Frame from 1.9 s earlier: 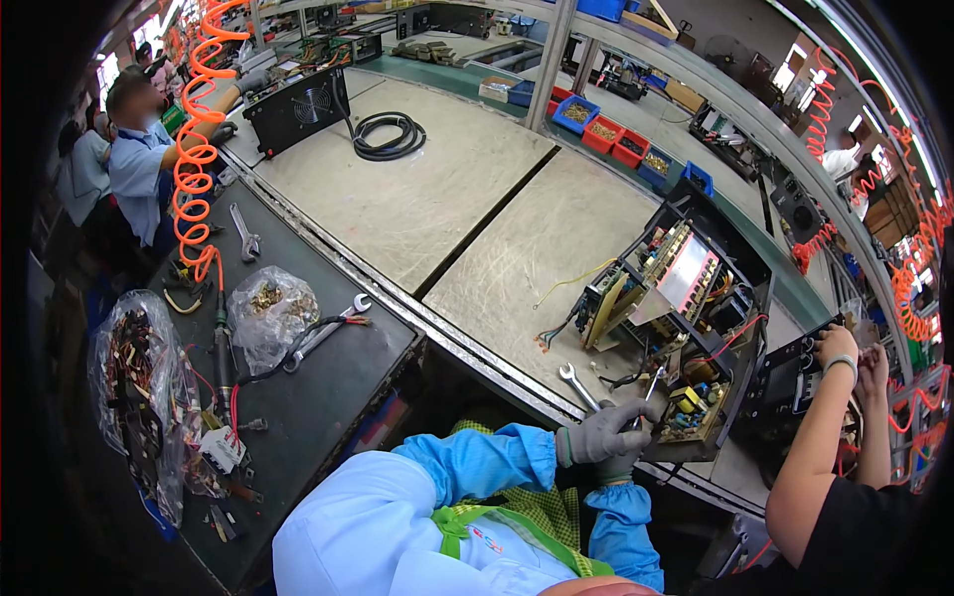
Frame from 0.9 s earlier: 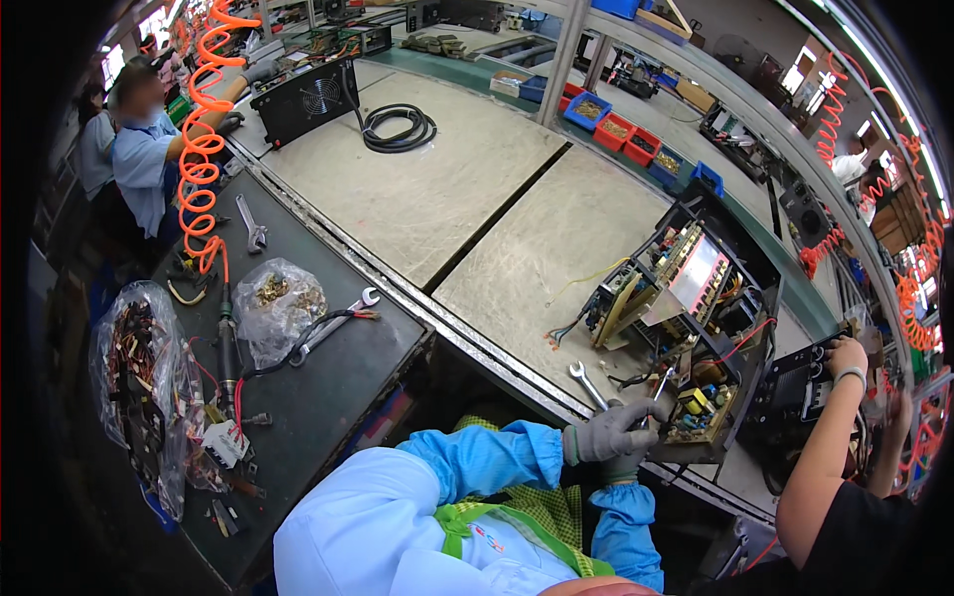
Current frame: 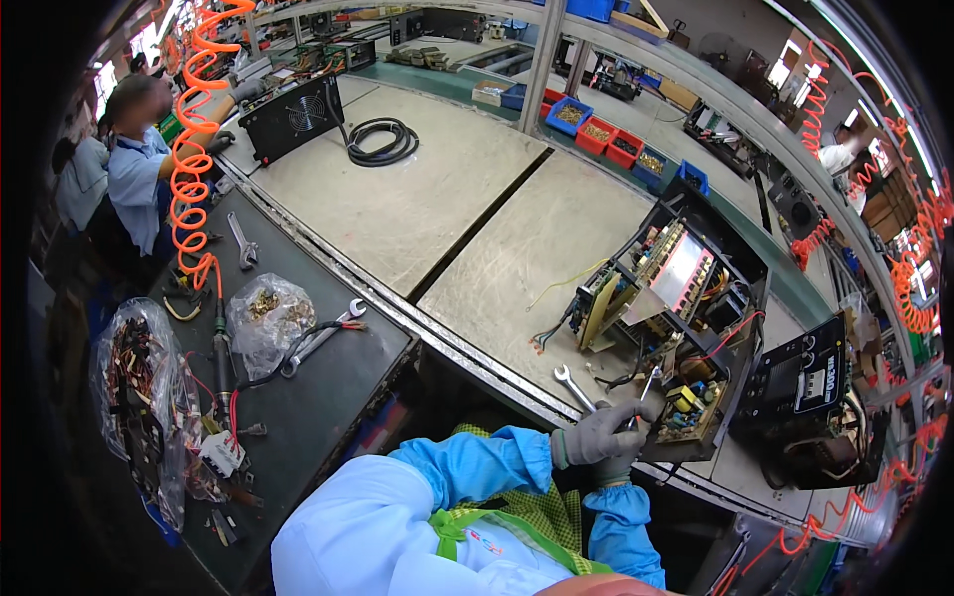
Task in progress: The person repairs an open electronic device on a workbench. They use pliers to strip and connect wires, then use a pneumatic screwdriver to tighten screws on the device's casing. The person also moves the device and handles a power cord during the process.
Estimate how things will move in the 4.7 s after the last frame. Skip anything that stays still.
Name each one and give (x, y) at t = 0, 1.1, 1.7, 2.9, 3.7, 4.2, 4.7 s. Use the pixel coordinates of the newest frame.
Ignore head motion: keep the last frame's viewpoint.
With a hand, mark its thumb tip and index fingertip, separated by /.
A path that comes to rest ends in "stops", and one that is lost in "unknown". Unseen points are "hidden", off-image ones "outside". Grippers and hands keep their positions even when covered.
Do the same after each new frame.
large silver combination wrench: (575, 390) (575, 390) (575, 390) (623, 472) (667, 409) hidden hidden
left hand: (640, 440)/(648, 417) (639, 440)/(650, 415) (640, 436)/(652, 407) (634, 401)/(630, 373) (630, 395)/(628, 378) (631, 407)/(635, 393) (643, 401)/(636, 389)
right hand: (611, 416)/(602, 408) (613, 415)/(606, 402) (607, 419)/(605, 411) (630, 493)/(633, 473) (660, 435)/(670, 411) (658, 394)/(662, 385) (628, 423)/(641, 405)

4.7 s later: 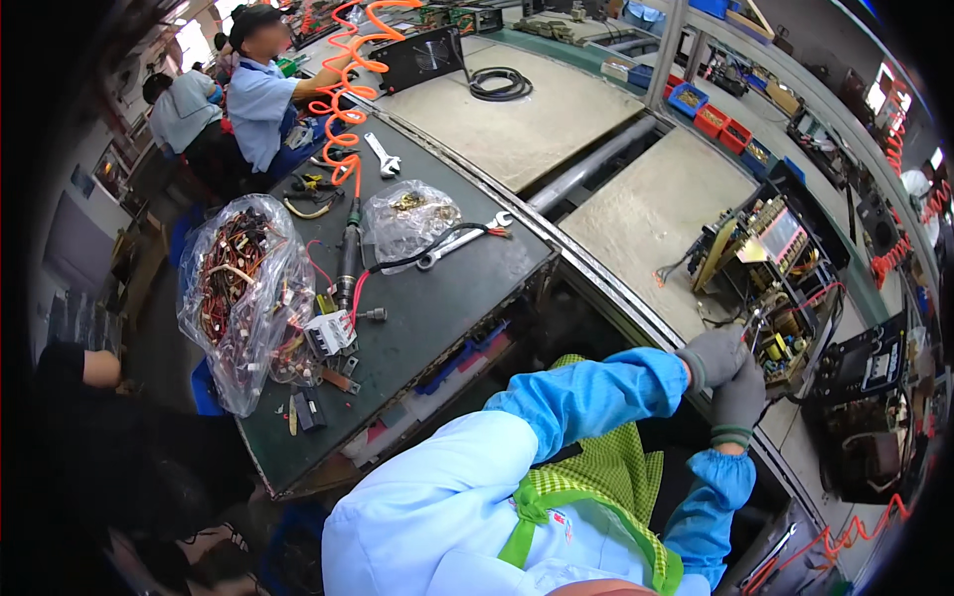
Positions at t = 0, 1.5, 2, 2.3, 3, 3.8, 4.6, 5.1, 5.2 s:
small silver wrench: (748, 326) (736, 332) (761, 338) (725, 329) (747, 312) (740, 322) (739, 319) (744, 287) (738, 283)
left hand: (742, 346)/(735, 337) (731, 349)/(730, 334) (748, 347)/(748, 338) (713, 343)/(713, 330) (741, 336)/(737, 320) (725, 347)/(722, 340) (716, 339)/(723, 337) (752, 281)/(745, 287) (746, 276)/(737, 283)
right hand: (726, 364)/(739, 350) (709, 348)/(714, 344) (724, 341)/(739, 335) (716, 352)/(724, 354) (699, 344)/(727, 343) (701, 350)/(730, 346) (697, 342)/(740, 332) stops

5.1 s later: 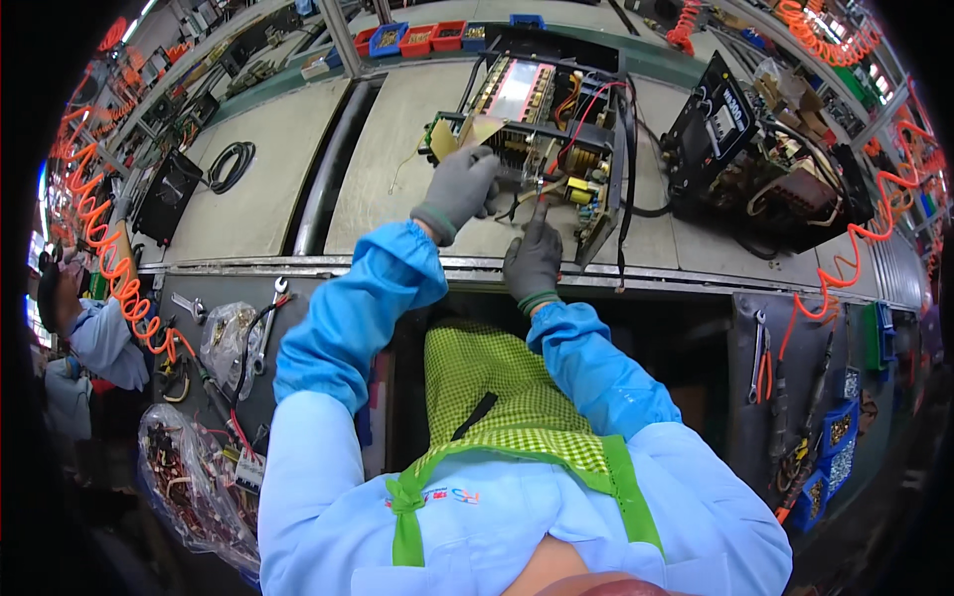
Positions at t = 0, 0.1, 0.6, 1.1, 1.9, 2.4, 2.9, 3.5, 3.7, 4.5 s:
small silver wrench: (496, 168) (492, 168) (481, 187) (508, 220) (501, 184) (506, 154) hidden hidden hidden (499, 204)
large silver combination wrench: (537, 209) (535, 203) (546, 211) (554, 233) hidden hidden (522, 221) (530, 228) (530, 260) (547, 202)
left hand: (497, 158)/(501, 167) (494, 155)/(496, 167) (482, 171)/(490, 177) (533, 229)/(528, 222) (537, 180)/(530, 180) (554, 142)/(546, 151) (550, 112)/(547, 131) (541, 103)/(532, 108) (534, 116)/(527, 117) (526, 199)/(522, 193)
right hand: (515, 243)/(546, 203) (518, 238)/(547, 198) (541, 241)/(552, 216) (571, 265)/(579, 231) (558, 191)/(562, 189) (548, 205)/(552, 200) (537, 254)/(557, 205) (539, 268)/(533, 240) (551, 299)/(542, 270) (565, 218)/(567, 213)

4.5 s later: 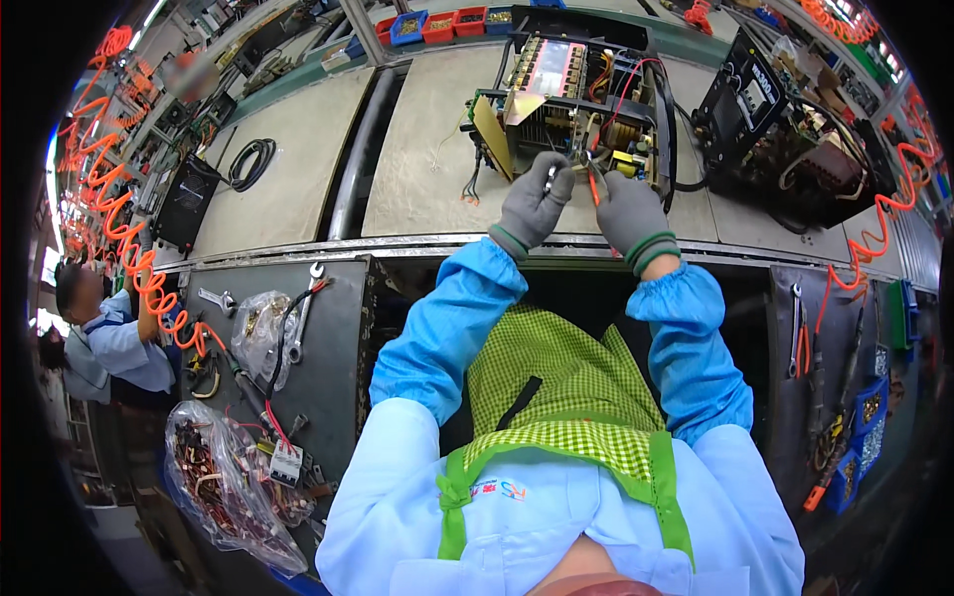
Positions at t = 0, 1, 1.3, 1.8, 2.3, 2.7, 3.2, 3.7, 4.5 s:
small silver wrench: (550, 179) (536, 146) (531, 136) (638, 252) (852, 362) (841, 372) (825, 385) stops
large silver combination wrench: (596, 176) (586, 190) (600, 201) (649, 263) (857, 369) (848, 374) (834, 380) stops
left hand: (571, 176)/(565, 171) (574, 103)/(549, 102) (556, 123)/(548, 134) (631, 299)/(640, 285) (646, 266)/(646, 254) (556, 155)/(569, 165) (572, 146)/(565, 157) stops
right hand: (608, 195)/(609, 191) (580, 229)/(595, 198) (610, 225)/(611, 199) (642, 256)/(616, 267) (816, 373)/(826, 365) (829, 343)/(840, 338) (586, 167)/(581, 162) (587, 150)/(577, 156) (586, 149)/(573, 150)

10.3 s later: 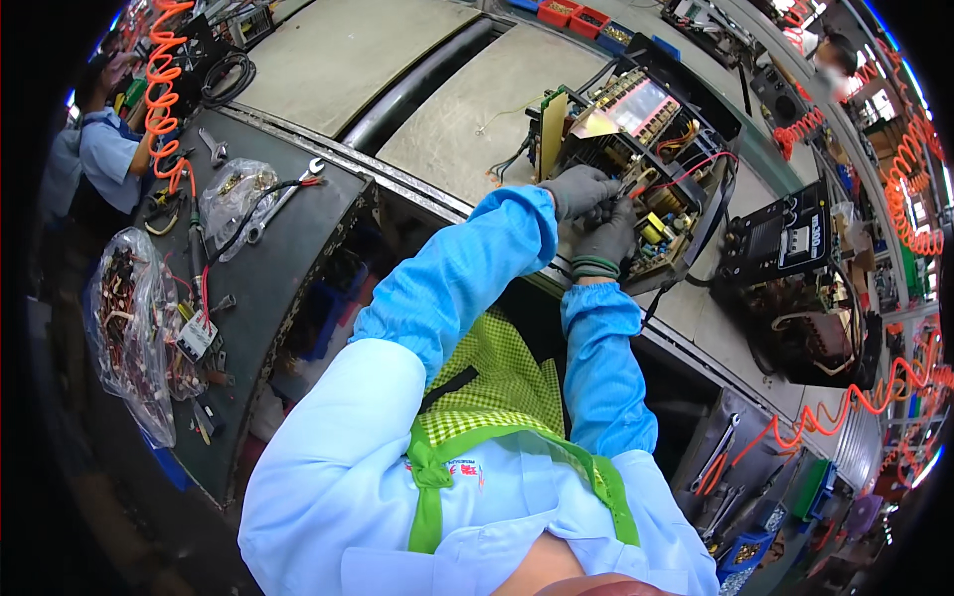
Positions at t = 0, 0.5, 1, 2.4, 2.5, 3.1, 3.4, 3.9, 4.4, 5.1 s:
small metal terminal piece: (630, 176) (631, 175) (607, 169) (618, 178) (617, 177) (556, 248) (464, 257) (186, 311) stops
small brass bolt: hidden hidden hidden hidden hidden hidden (449, 266) (207, 370) (272, 403) hidden
left hand: (622, 185)/(613, 202) (620, 182)/(610, 204) (611, 188)/(592, 188) (621, 186)/(609, 206) (622, 184)/(612, 205) (557, 233)/(567, 238) (447, 240)/(462, 243) (192, 361)/(192, 352) (256, 392)/(257, 383) (211, 144)/(221, 146)
right hand: (629, 197)/(611, 195) (627, 195)/(612, 191) (619, 202)/(606, 192) (614, 227)/(597, 223) (613, 229)/(596, 226) (594, 248)/(598, 238) (478, 287)/(479, 258) (553, 293)/(549, 281) (468, 293)/(466, 278) (585, 316)/(585, 306)

